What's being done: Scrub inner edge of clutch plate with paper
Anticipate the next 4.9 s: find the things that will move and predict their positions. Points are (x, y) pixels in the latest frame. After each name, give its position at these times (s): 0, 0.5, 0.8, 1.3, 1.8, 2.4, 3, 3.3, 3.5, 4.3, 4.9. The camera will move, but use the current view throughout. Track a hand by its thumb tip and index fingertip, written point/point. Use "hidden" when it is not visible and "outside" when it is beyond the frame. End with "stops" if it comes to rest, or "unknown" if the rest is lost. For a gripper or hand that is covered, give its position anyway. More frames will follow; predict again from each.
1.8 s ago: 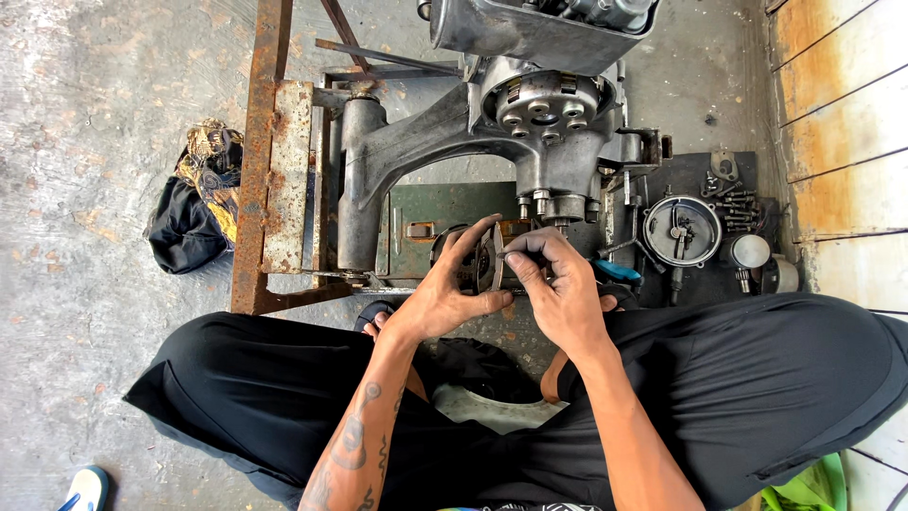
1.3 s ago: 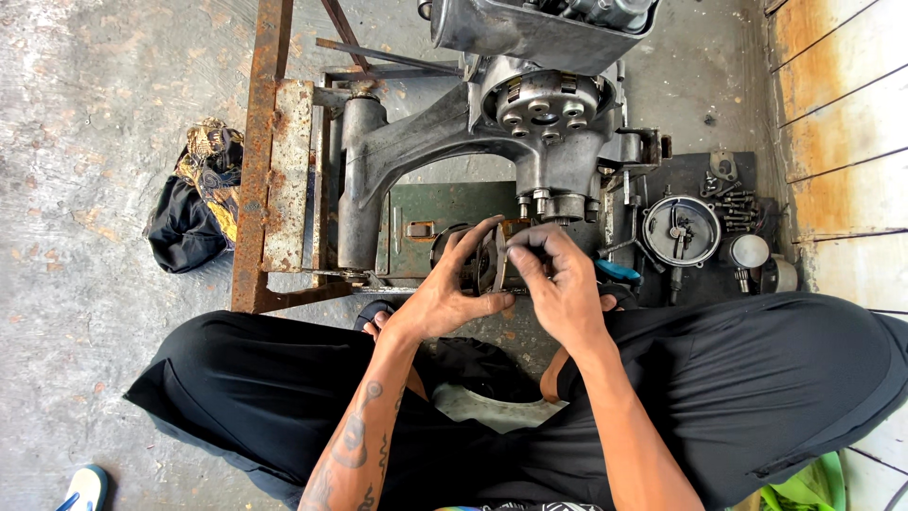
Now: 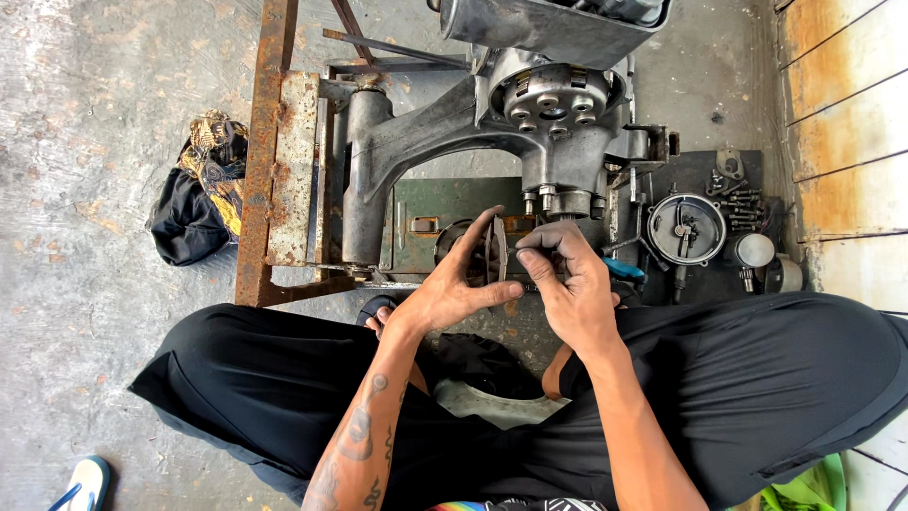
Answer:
small dark piece of sandpaper: (518, 251) (507, 261) (511, 253) (511, 254) (510, 251) (533, 243) (527, 256) (521, 253) (513, 254) (501, 264) (508, 251)
left hand: (528, 297)/(503, 210) (528, 290)/(501, 206) (529, 292)/(500, 209) (530, 291)/(499, 208) (531, 291)/(500, 211) (532, 317)/(503, 200) (526, 301)/(497, 196) (525, 292)/(496, 195) stops
right hand: (524, 246)/(522, 245) (510, 256)/(507, 257) (517, 247)/(512, 247) (516, 247)/(512, 249) (516, 247)/(511, 248) (544, 238)/(536, 238) (532, 255)/(525, 253) (527, 252)/(524, 249) (519, 249)/(516, 247) (507, 256)/(503, 256) (513, 246)/(510, 245)

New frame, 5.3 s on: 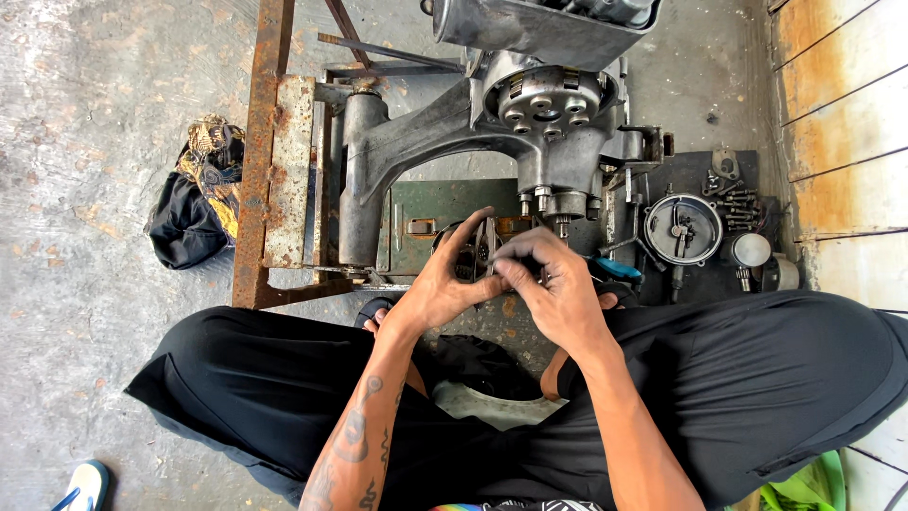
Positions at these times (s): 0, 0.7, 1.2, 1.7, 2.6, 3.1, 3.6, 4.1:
small dark piece of sandpaper: (494, 264) (499, 259) (512, 239) (529, 245) (509, 252) (502, 256) (498, 258) (505, 251)
right hand: (498, 258)/(497, 258) (505, 255)/(503, 255) (520, 236)/(514, 233) (537, 244)/(530, 244) (514, 249)/(513, 247) (511, 248)/(503, 250) (506, 252)/(501, 256) (509, 247)/(507, 248)

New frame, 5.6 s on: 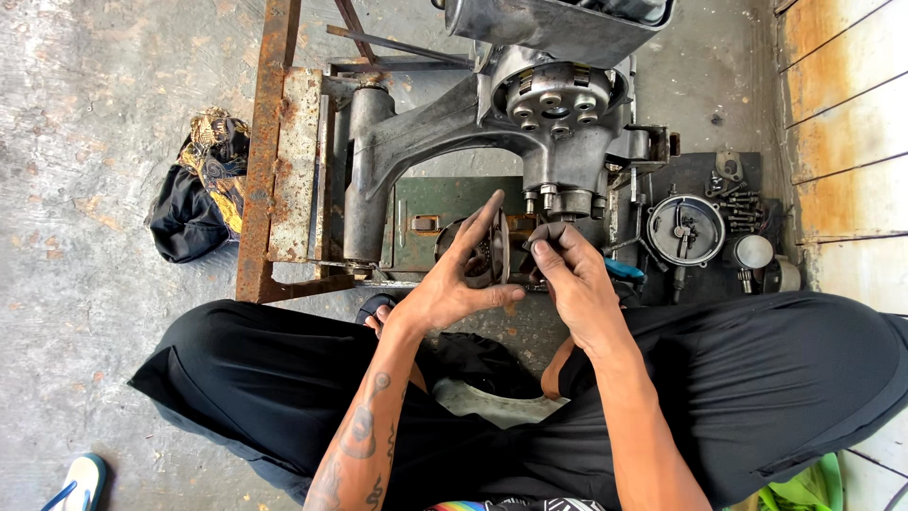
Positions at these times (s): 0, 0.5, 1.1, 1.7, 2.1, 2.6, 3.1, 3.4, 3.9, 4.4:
small dark piece of sandpaper: (532, 244) (525, 256) (513, 245) (512, 244) (503, 256) (506, 256) (510, 247) (511, 248) (521, 234) (539, 240)
left hand: (525, 297)/(499, 188) (523, 289)/(502, 197) (522, 286)/(504, 203) (520, 285)/(503, 205) (516, 283)/(501, 205) (517, 283)/(501, 206) (517, 281)/(501, 204) (518, 285)/(502, 207) (520, 284)/(502, 206) (523, 294)/(505, 201)
right hand: (541, 243)/(532, 244) (533, 250)/(526, 253) (518, 241)/(517, 240) (522, 239)/(515, 236) (511, 251)/(509, 251) (511, 250)/(509, 250) (515, 245)/(510, 244) (512, 246)/(510, 245) (529, 235)/(523, 232) (541, 234)/(529, 236)

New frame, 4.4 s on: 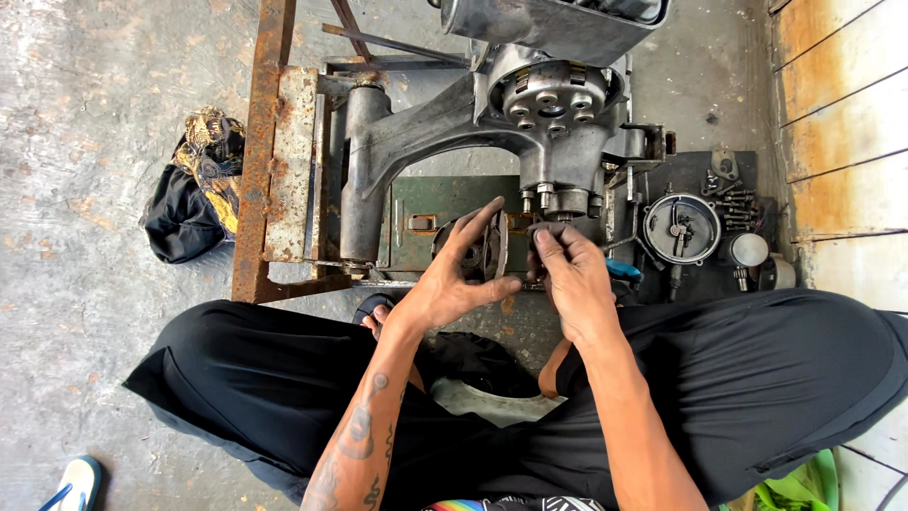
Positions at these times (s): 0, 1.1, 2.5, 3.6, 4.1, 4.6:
small dark piece of sandpaper: (536, 238) (527, 242) (518, 236) (530, 244) (521, 252) (507, 247)
right hand: (538, 232)/(527, 234) (531, 241)/(522, 240) (524, 237)/(520, 231) (538, 240)/(526, 239) (526, 248)/(515, 248) (512, 243)/(508, 238)

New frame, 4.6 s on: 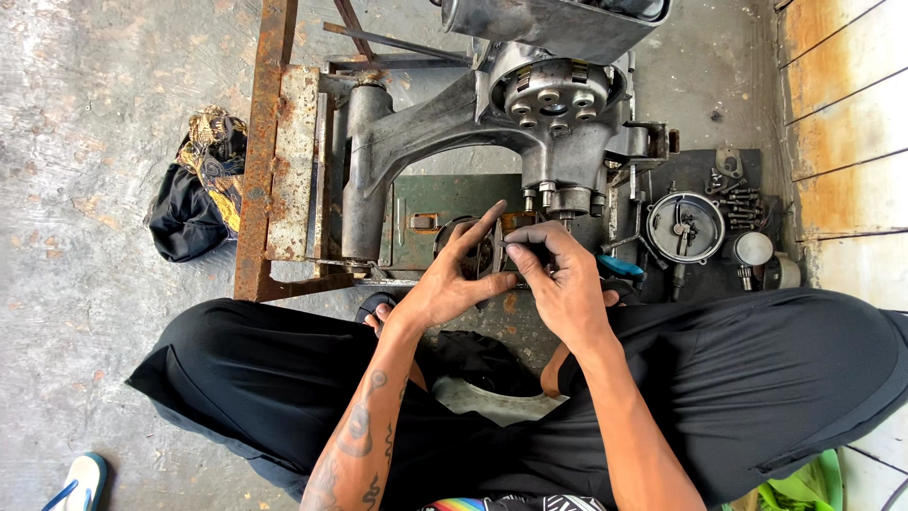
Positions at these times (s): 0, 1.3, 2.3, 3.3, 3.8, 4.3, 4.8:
small dark piece of sandpaper: (508, 246) (504, 251) (511, 242) (534, 239) (521, 251) (509, 249) (499, 262)
right hand: (513, 242)/(509, 237) (512, 245)/(506, 245) (516, 240)/(512, 239) (540, 235)/(531, 236) (532, 247)/(524, 246) (513, 246)/(510, 242) (505, 256)/(497, 252)

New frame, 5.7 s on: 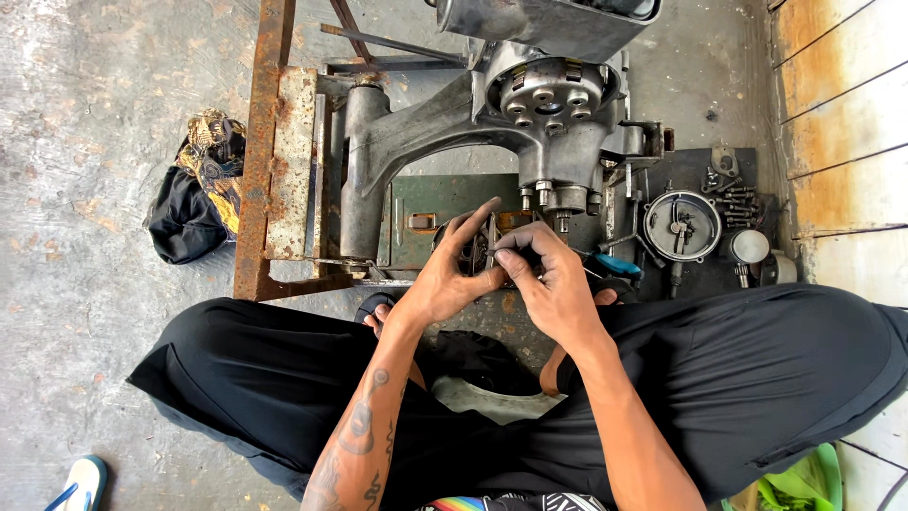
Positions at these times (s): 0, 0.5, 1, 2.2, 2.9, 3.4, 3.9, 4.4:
metal clutch plate ring: (491, 241) (494, 248) (499, 256) (508, 251) (519, 248) (500, 241) (502, 228) (501, 230)
small dark piece of sandpaper: (497, 253) (512, 236) (516, 249) (541, 255) (547, 270) (545, 264) (511, 232) (511, 228)
left hand: (505, 279)/(497, 201) (516, 287)/(502, 206) (523, 294)/(508, 209) (532, 308)/(514, 204) (536, 298)/(522, 207) (523, 286)/(503, 196) (519, 268)/(502, 189) (519, 266)/(506, 193)
right hand: (503, 248)/(499, 246) (518, 237)/(514, 233) (523, 248)/(516, 242) (547, 249)/(535, 250) (550, 268)/(537, 270) (559, 254)/(548, 243) (518, 229)/(515, 224) (520, 227)/(517, 224)

